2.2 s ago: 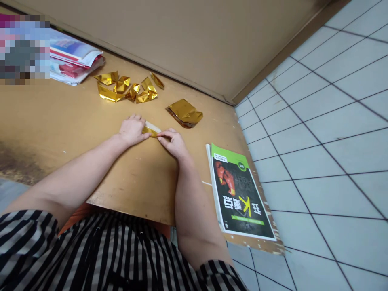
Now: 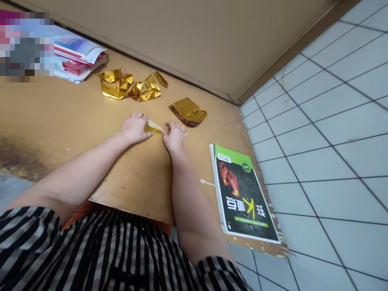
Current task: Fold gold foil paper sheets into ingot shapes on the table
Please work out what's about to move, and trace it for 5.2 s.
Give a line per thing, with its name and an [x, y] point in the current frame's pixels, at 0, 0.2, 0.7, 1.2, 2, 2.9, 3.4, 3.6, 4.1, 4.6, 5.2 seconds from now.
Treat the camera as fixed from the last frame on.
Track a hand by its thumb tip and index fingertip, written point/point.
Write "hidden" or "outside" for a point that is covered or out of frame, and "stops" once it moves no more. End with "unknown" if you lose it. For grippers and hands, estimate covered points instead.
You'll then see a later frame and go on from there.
left hand: [152, 133]/[146, 125] [152, 133]/[146, 125] [152, 132]/[147, 125] [152, 133]/[146, 125] [156, 137]/[155, 133] [159, 148]/[161, 136] [158, 148]/[160, 136] [159, 148]/[159, 137] [158, 148]/[161, 136] [145, 124]/[150, 124] [143, 124]/[148, 125]
right hand: [163, 130]/[162, 125] [156, 131]/[154, 129] [158, 129]/[155, 130] [157, 128]/[153, 129] [161, 133]/[155, 131] [165, 133]/[157, 129] [162, 132]/[159, 130] [164, 131]/[163, 130] [170, 131]/[167, 130] [159, 132]/[154, 132] [142, 138]/[143, 127]

